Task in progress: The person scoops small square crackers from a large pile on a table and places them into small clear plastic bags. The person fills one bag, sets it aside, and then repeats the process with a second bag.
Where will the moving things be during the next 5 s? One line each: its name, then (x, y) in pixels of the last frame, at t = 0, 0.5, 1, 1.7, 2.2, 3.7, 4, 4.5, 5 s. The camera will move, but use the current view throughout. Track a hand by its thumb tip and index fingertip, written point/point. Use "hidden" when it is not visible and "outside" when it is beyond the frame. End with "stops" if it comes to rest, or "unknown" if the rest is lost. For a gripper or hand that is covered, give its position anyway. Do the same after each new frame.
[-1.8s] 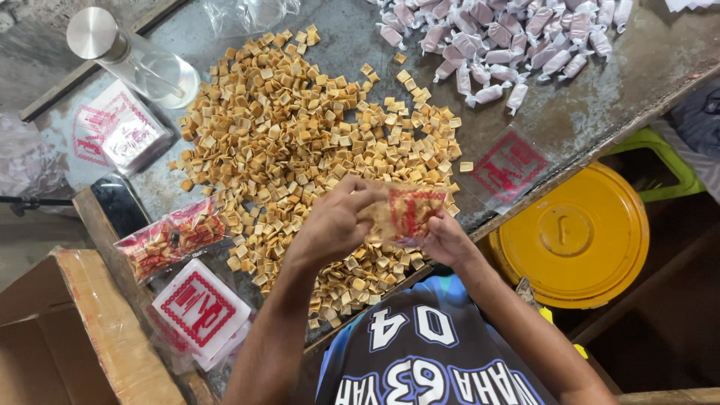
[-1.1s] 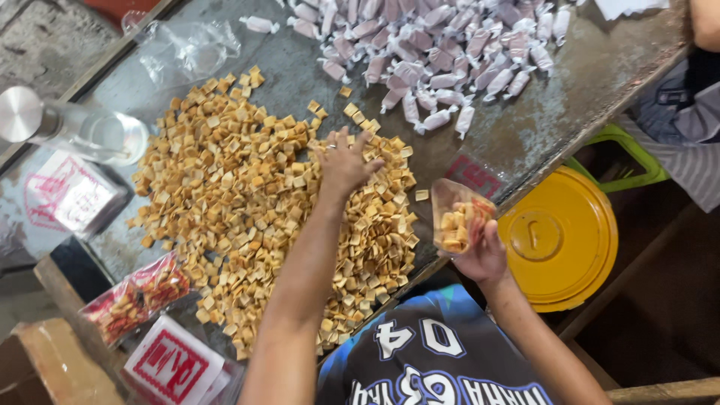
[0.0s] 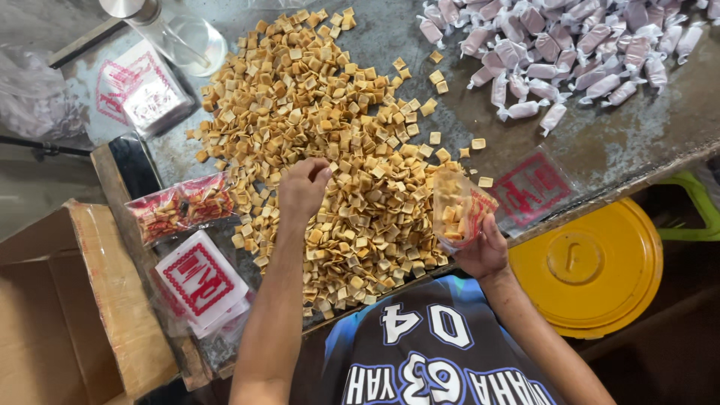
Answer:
clear plastic bag with red print: (461, 211) (458, 233) (446, 223) (444, 220) (449, 225) (445, 226) (451, 225) (441, 220) (452, 221)
left hand: (330, 173)/(330, 166) (372, 180)/(368, 176) (370, 192)/(366, 183) (316, 203)/(317, 193) (347, 197)/(348, 197) (342, 169)/(341, 162) (344, 181)/(338, 182) (312, 191)/(320, 183) (336, 154)/(338, 161)
right hand: (492, 214)/(457, 197) (486, 240)/(455, 219) (476, 225)/(442, 207) (474, 221)/(440, 204) (479, 228)/(445, 210) (474, 225)/(440, 209) (479, 228)/(446, 212) (471, 220)/(435, 206) (481, 224)/(449, 207)

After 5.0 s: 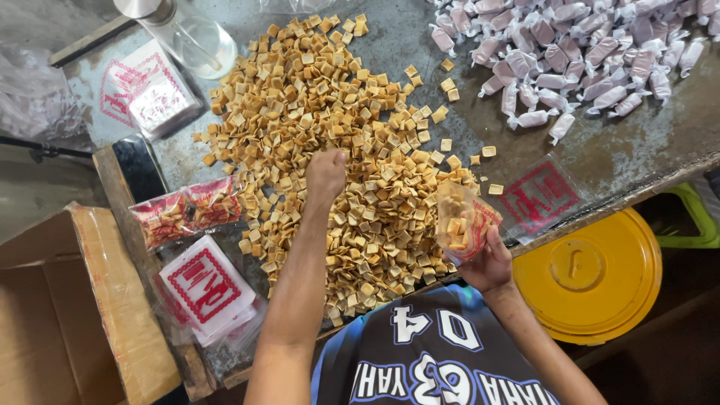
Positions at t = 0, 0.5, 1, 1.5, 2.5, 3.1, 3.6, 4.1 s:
left hand: (347, 155)/(348, 162) (351, 155)/(351, 164) (342, 167)/(344, 166) (325, 159)/(335, 166) (302, 163)/(303, 163) (331, 165)/(331, 163) (333, 158)/(336, 158) (344, 114)/(343, 115)
right hand: (495, 227)/(463, 209) (495, 227)/(462, 209) (495, 226)/(460, 209) (486, 225)/(450, 209) (486, 226)/(450, 209) (491, 231)/(457, 215) (487, 218)/(451, 207) (493, 212)/(457, 203)

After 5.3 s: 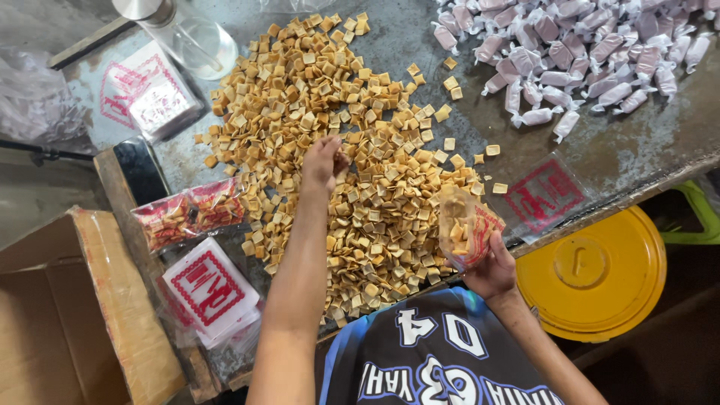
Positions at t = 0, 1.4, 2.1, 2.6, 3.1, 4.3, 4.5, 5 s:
clear plastic bag with red print: (468, 230) (456, 223) (473, 211) (436, 213) (422, 230) (415, 234) (398, 252) (278, 234)
left hand: (337, 137)/(336, 139) (346, 181)/(350, 176) (415, 194)/(415, 177) (400, 191)/(426, 185) (413, 219)/(418, 217) (410, 238)/(412, 220) (389, 242)/(395, 238) (272, 223)/(282, 227)
right hand: (500, 230)/(463, 217) (490, 217)/(447, 211) (499, 215)/(473, 193) (498, 218)/(471, 166) (437, 206)/(433, 221) (421, 229)/(418, 225) (406, 235)/(400, 234) (351, 229)/(345, 220)

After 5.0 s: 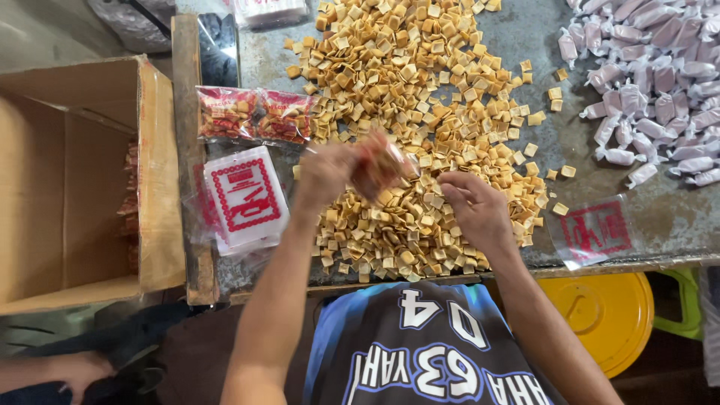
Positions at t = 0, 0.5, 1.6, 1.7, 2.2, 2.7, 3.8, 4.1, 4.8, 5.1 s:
clear plastic bag with red print: (380, 164) (277, 68) (269, 64) stops
clear plastic bag with red print: hidden hidden (219, 167) (247, 160) (448, 178) (483, 181) (491, 189) (474, 197) (467, 194) (460, 175)
left hand: (366, 153)/(370, 163) (254, 70)/(256, 71) (213, 181)/(207, 176) (256, 159)/(249, 148) (445, 149)/(420, 143) (479, 180)/(474, 171) (481, 188)/(492, 163) (478, 189)/(483, 158) (457, 188)/(468, 192) (447, 207)/(446, 179)
right hand: (444, 189)/(441, 179) (447, 222)/(446, 214) (480, 223)/(478, 215) (478, 222)/(475, 213) (471, 210)/(463, 202) (483, 192)/(483, 182) (482, 190)/(488, 198) (485, 198)/(473, 193) (468, 186)/(469, 184) (465, 186)/(464, 185)

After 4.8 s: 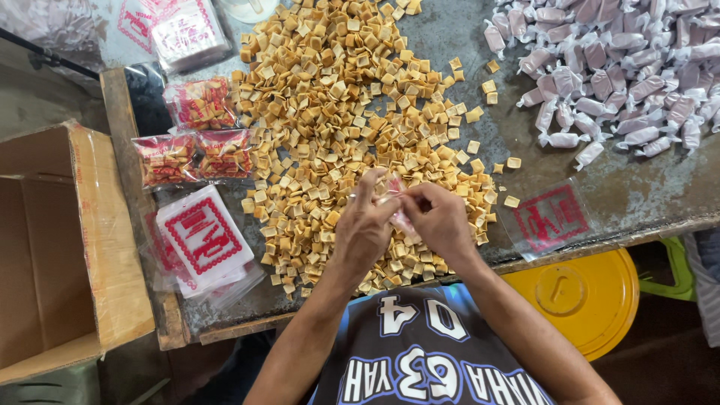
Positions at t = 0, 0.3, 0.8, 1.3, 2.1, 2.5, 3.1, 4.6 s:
clear plastic bag with red print: (399, 209) (389, 191) (418, 200) (469, 198) (512, 199) (504, 210) stops
left hand: (387, 206)/(398, 208) (385, 223)/(382, 194) (395, 232)/(409, 189) (442, 214)/(470, 172) (398, 115)/(400, 112) (431, 133)/(423, 131) (438, 138)/(433, 136) (426, 114)/(423, 114)
right hand: (401, 201)/(401, 198) (390, 205)/(388, 204) (443, 195)/(427, 185) (488, 193)/(483, 198) (544, 190)/(529, 184) (535, 209)/(522, 195) stops

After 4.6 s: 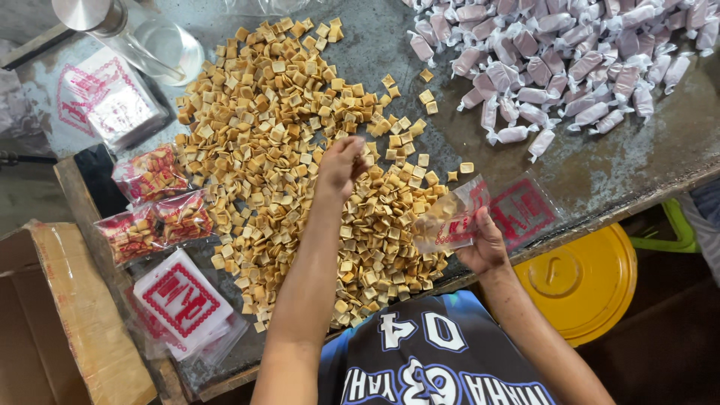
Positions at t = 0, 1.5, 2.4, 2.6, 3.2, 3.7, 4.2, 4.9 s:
clear plastic bag with red print: (452, 217) (453, 235) (453, 212) (458, 210) (464, 207) (464, 203) (462, 226) (462, 243)
handful of square crackers: (362, 159) (331, 176) (346, 172) (350, 166) (383, 147) (321, 161) (361, 182) (355, 204)
left hand: (360, 140)/(358, 139) (317, 157)/(332, 149) (332, 148)/(351, 152) (345, 146)/(357, 141) (401, 139)/(390, 137) (317, 142)/(323, 139) (362, 164)/(366, 164) (360, 190)/(360, 185)
right hand: (483, 212)/(466, 204) (483, 220)/(466, 214) (484, 204)/(478, 203) (487, 193)/(478, 195) (493, 200)/(489, 202) (494, 193)/(485, 195) (494, 215)/(480, 212) (494, 242)/(483, 240)

